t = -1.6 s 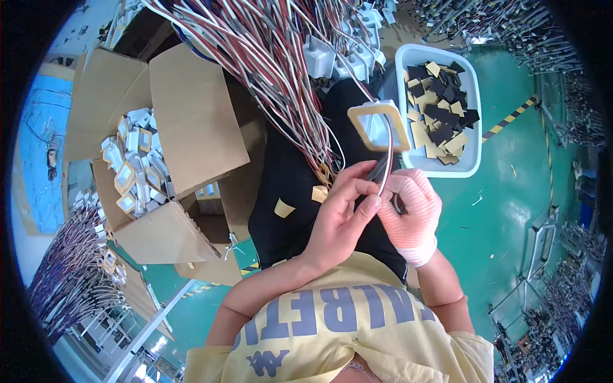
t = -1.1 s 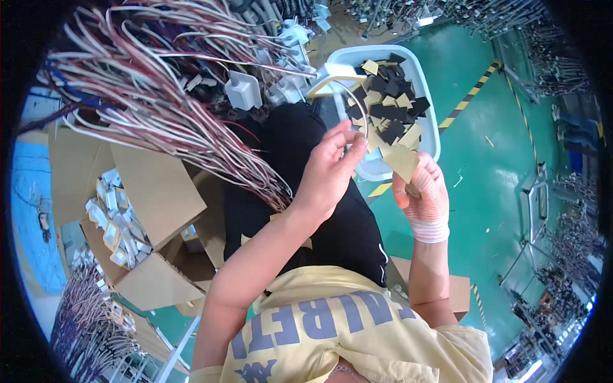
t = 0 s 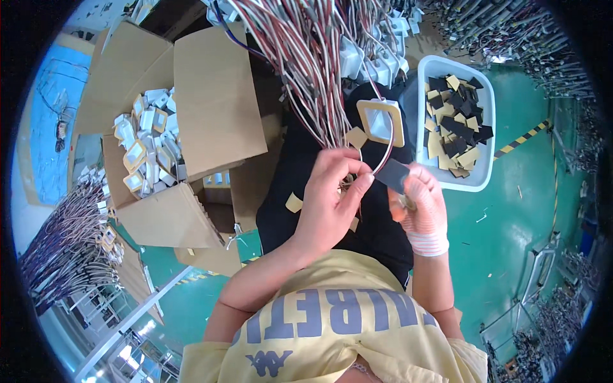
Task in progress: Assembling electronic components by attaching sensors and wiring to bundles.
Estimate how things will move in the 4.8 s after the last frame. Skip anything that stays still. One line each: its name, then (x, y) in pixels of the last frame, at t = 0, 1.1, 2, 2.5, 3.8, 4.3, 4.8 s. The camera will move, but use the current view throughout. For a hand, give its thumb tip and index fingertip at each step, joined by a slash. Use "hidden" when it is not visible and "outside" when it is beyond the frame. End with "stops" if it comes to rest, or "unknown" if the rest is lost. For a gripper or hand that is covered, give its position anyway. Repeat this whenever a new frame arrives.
white plastic housing with tan rim: (380, 122) (383, 123) (408, 145) (369, 181) (350, 270) (337, 219) (330, 206)
red and white wire lead: (387, 155) (388, 154) (404, 181) (382, 214) (404, 224) (359, 146) (337, 225)
black adhesive foam pad: (393, 175) (378, 175) (388, 212) (383, 247) (356, 255) (330, 184) (320, 168)
left hand: (366, 178)/(362, 173) (366, 187)/(371, 179) (349, 199)/(345, 180) (370, 177)/(388, 142) (322, 268)/(360, 244) (273, 208)/(342, 182) (275, 185)/(327, 163)
right hand: (414, 173)/(405, 183) (394, 178)/(380, 168) (391, 212)/(377, 210) (389, 254)/(383, 244) (381, 238)/(381, 254) (379, 244)/(367, 236) (362, 247)/(352, 245)

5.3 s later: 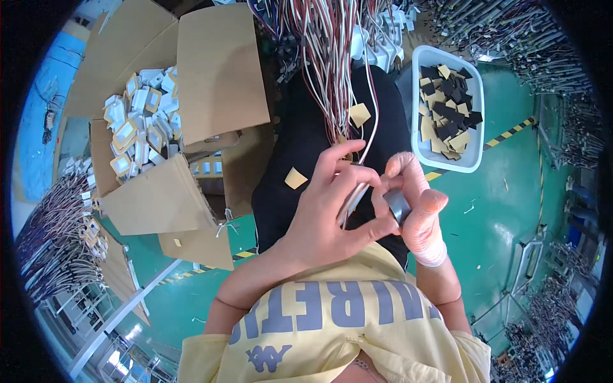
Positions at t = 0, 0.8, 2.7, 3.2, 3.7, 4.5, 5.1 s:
white plastic housing with tan rim: (352, 199) (356, 195) (354, 207) (348, 197) (353, 190) (352, 225) (351, 204)
red and white wire lead: (372, 139) (393, 138) (412, 146) (399, 148) (385, 146) (416, 167) (399, 156)
black adhesive foam pad: (344, 145) (366, 174) hidden (362, 184) hidden hidden hidden
gray tape roll: (397, 206) (407, 205) (389, 173) (395, 204) (384, 183) (364, 180) (357, 170)
left hand: (383, 209)/(375, 184) (377, 238)/(361, 157) (372, 222)/(364, 186) (354, 208)/(333, 181) (338, 189)/(333, 178) (373, 241)/(360, 203) (371, 218)/(354, 194)
right hand: (443, 189)/(384, 178) (381, 205)/(386, 200) (385, 204)/(377, 185) (381, 228)/(375, 193) (416, 170)/(370, 191) (369, 197)/(366, 179) (408, 186)/(396, 165)

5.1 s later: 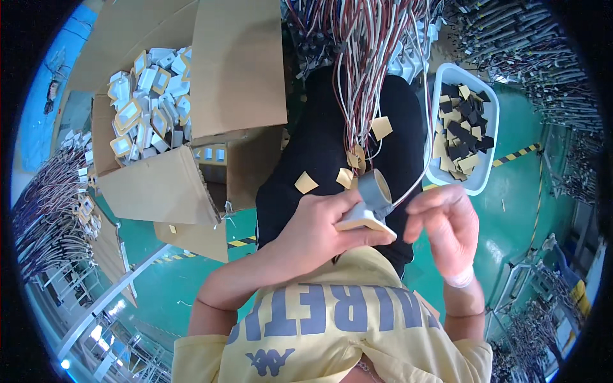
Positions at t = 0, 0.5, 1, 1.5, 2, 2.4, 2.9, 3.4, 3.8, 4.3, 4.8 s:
white plastic housing with tan rim: (364, 222) (360, 214) (359, 229) (364, 222) (363, 228) (349, 192) (357, 194) (378, 198) (438, 190) (401, 33) (401, 33)
red and white wire lead: (418, 182) (415, 178) (423, 176) (420, 173) (420, 175) (421, 160) (430, 174) (418, 137) (400, 133) hidden hidden
gray tape roll: (374, 190) (405, 217) (384, 199) (381, 183) (378, 199) (388, 174) (396, 192) hidden hidden hidden hidden
bundle of red and white wires: (362, 67) (362, 67) (362, 67) (362, 67) (362, 67) (362, 67) (362, 67) (362, 67) (362, 67) (321, 11) (329, 16)
left hand: (382, 239)/(368, 212) (380, 231)/(370, 203) (377, 246)/(371, 217) (372, 235)/(380, 200) (374, 217)/(384, 217) (372, 202)/(366, 189) (374, 201)/(375, 188) (379, 176)/(387, 178) (400, 155)/(392, 134) (361, 71)/(357, 67) (362, 86)/(367, 76)
right hand: (425, 217)/(415, 192) (406, 235)/(401, 223) (395, 224)/(383, 202) (420, 205)/(407, 166) (384, 238)/(374, 180) (398, 216)/(390, 205) (384, 192)/(387, 185) (411, 191)/(408, 172) (446, 188)/(441, 180) (448, 74)/(442, 51) (378, 61)/(368, 63)

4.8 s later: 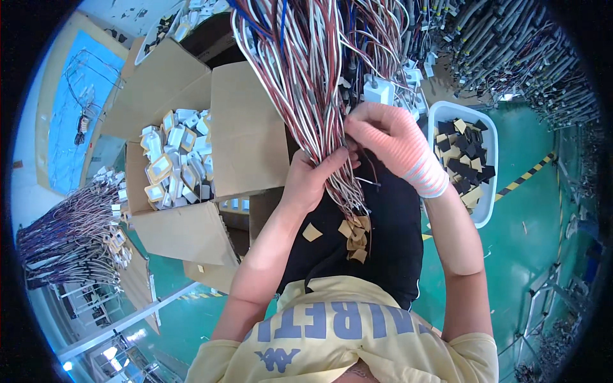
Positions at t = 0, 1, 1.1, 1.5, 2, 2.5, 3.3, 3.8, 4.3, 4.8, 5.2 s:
gray tape roll: hidden hidden hidden (372, 100) (386, 98) (379, 90) hidden hidden hidden hidden hidden
bundle of red and white wires: (306, 96) (290, 88) (288, 83) (283, 80) (278, 75) (279, 76) (300, 81) (290, 76) (286, 77) (328, 107) (328, 107)
red and white wire lead: hidden hidden hidden hidden hidden hidden hidden hidden (358, 82) (378, 194) (391, 185)
left hand: (343, 151)/(349, 140) (323, 140)/(331, 127) (321, 142)/(329, 127) (317, 142)/(320, 124) (318, 147)/(324, 132) (315, 147)/(320, 140) (332, 144)/(339, 121) (326, 150)/(328, 144) (317, 141)/(316, 134) (366, 237)/(378, 231) (359, 239)/(358, 240)
right hand: (350, 129)/(345, 131) (370, 107)/(352, 102) (354, 84)/(339, 80) (346, 63)/(338, 72) (361, 70)/(352, 77) (355, 90)/(350, 86) (399, 176)/(404, 187) (330, 108)/(337, 81) (358, 102)/(362, 106) (392, 175)/(382, 180) (369, 222)/(367, 228)

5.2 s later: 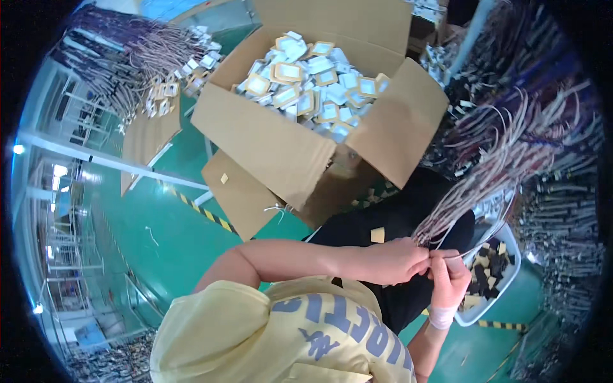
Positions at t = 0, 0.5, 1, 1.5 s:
red and white wire lead: (474, 246) (465, 271) (461, 216) (491, 245)
white plastic housing with tan rim: hidden (357, 91) (447, 193) (460, 240)
left hand: (427, 266)/(421, 266) (355, 92)/(343, 91) (436, 202)/(436, 188) (469, 257)/(467, 241)
right hand: (439, 259)/(434, 262) (417, 315)/(416, 313) (468, 241)/(464, 249) (453, 269)/(455, 266)

